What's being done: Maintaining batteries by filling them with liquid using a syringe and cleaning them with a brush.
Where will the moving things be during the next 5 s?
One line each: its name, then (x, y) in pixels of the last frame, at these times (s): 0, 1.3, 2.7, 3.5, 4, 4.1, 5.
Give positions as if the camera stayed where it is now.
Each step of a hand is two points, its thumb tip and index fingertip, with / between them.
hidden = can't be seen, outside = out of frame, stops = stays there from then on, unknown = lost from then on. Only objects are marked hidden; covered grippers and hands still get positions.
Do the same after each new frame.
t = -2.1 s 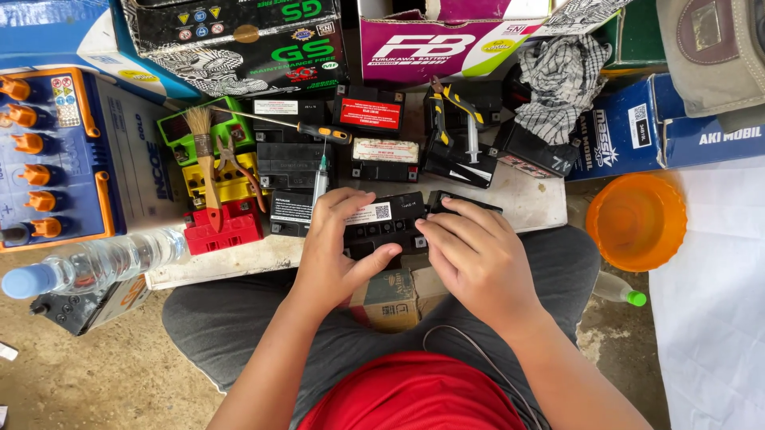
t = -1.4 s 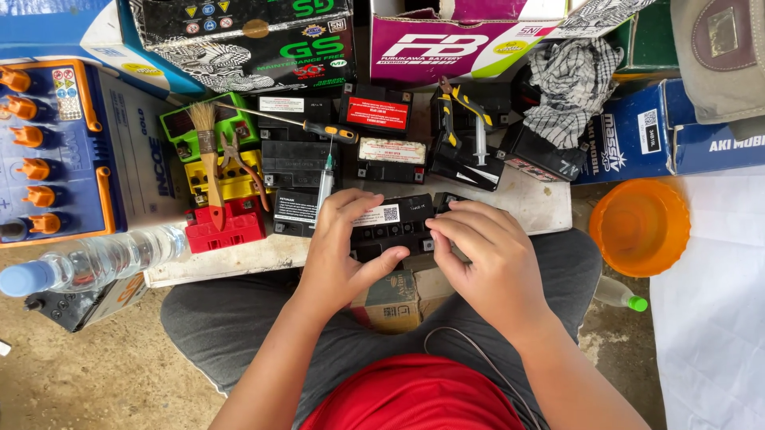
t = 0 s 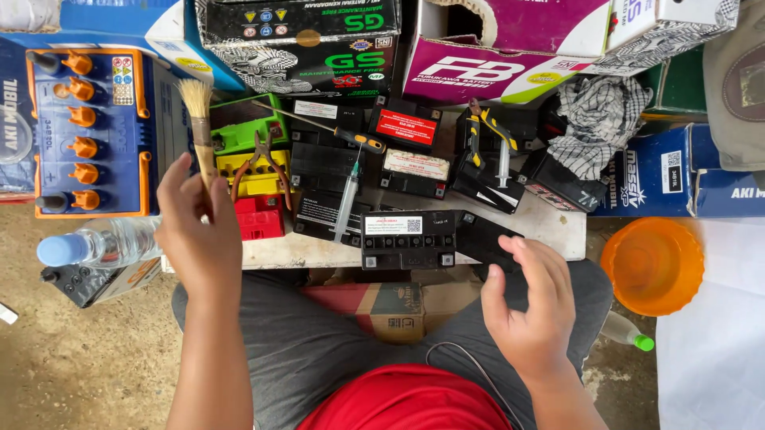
wooden paintbrush with red-tipped handle: (204, 153) (479, 293) (483, 282) (469, 306) (455, 312) stops
left hand: (216, 184)/(186, 163) (396, 277)/(377, 207) stops
right hand: (500, 266)/(516, 246) (462, 272)/(453, 267) (466, 265)/(464, 257) (450, 309)/(446, 290) (449, 313)/(435, 298) (449, 305)/(433, 285) (445, 298)/(432, 290)

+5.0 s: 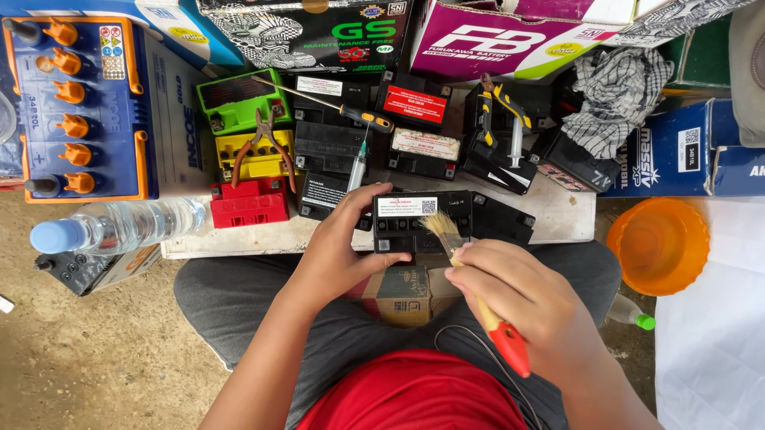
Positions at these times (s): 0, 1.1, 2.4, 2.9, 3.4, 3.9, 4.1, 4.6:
wooden paintbrush with red-tipped handle: (477, 294) (472, 296) (519, 276) (523, 259) (476, 264) (496, 269) (518, 264) (465, 262)
right hand: (464, 282)/(452, 274) (451, 296)/(445, 278) (497, 264)/(498, 252) (504, 242)/(499, 237) (454, 255)/(446, 246) (473, 262)/(469, 247) (501, 253)/(495, 241) (446, 255)/(445, 245)

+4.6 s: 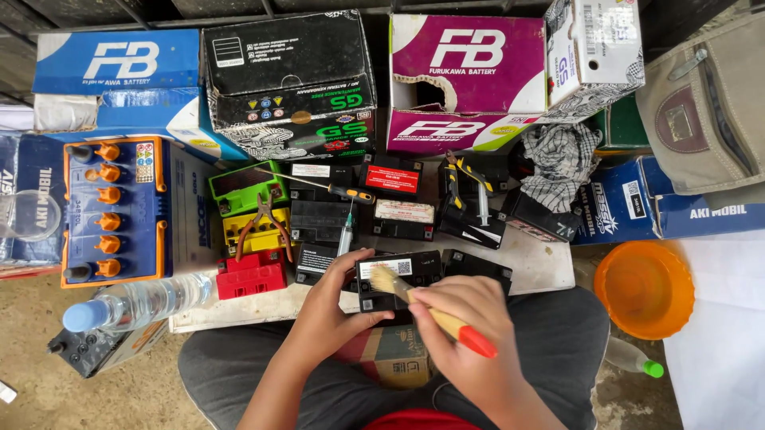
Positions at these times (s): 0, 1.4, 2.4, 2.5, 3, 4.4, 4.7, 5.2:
wooden paintbrush with red-tipped handle: (432, 311) (419, 303) (505, 298) (511, 294) (476, 300) (279, 235) (297, 238) (306, 237)
left hand: (390, 317)/(370, 253) (390, 315)/(370, 251) (390, 316)/(371, 251) (390, 315)/(371, 251) (389, 314)/(370, 250) (291, 241)/(276, 231) (307, 244)/(291, 234) (312, 244)/(297, 232)
right hand: (415, 306)/(413, 296) (403, 297)/(402, 291) (492, 282)/(482, 285) (492, 279)/(485, 280) (460, 291)/(459, 286) (491, 238)/(483, 229) (474, 233)/(472, 227) (474, 237)/(470, 222)

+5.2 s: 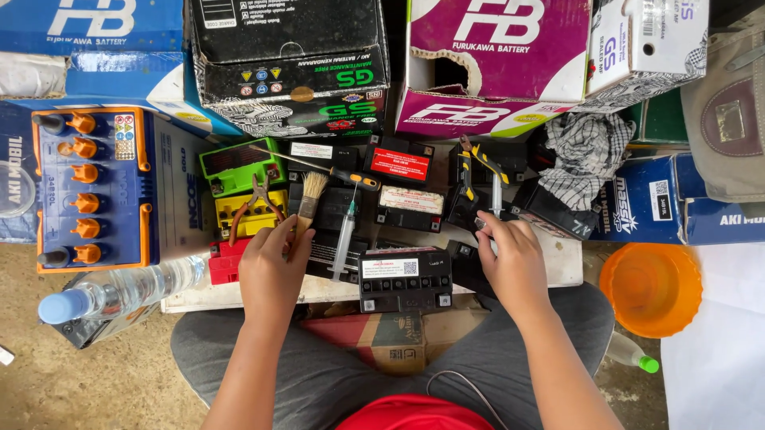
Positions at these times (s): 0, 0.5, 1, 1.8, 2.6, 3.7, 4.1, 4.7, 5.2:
black plastic battery cover strip: (477, 222) (454, 250) (388, 284) (398, 288) (412, 290) (401, 290) stops
left hand: (309, 233)/(294, 220) (301, 238)/(290, 221) (365, 287)/(355, 251) (364, 283)/(366, 248) (400, 276)/(389, 236) (365, 277)/(374, 250) (365, 279)/(370, 248) (370, 281)/(372, 246) (386, 285)/(374, 248)
right hand: (482, 233)/(479, 218) (472, 265)/(453, 249) (415, 287)/(393, 270) (416, 275)/(422, 236) (428, 267)/(424, 235) (427, 263)/(417, 240) (433, 271)/(420, 232) (440, 279)/(444, 223) (420, 275)/(421, 231)

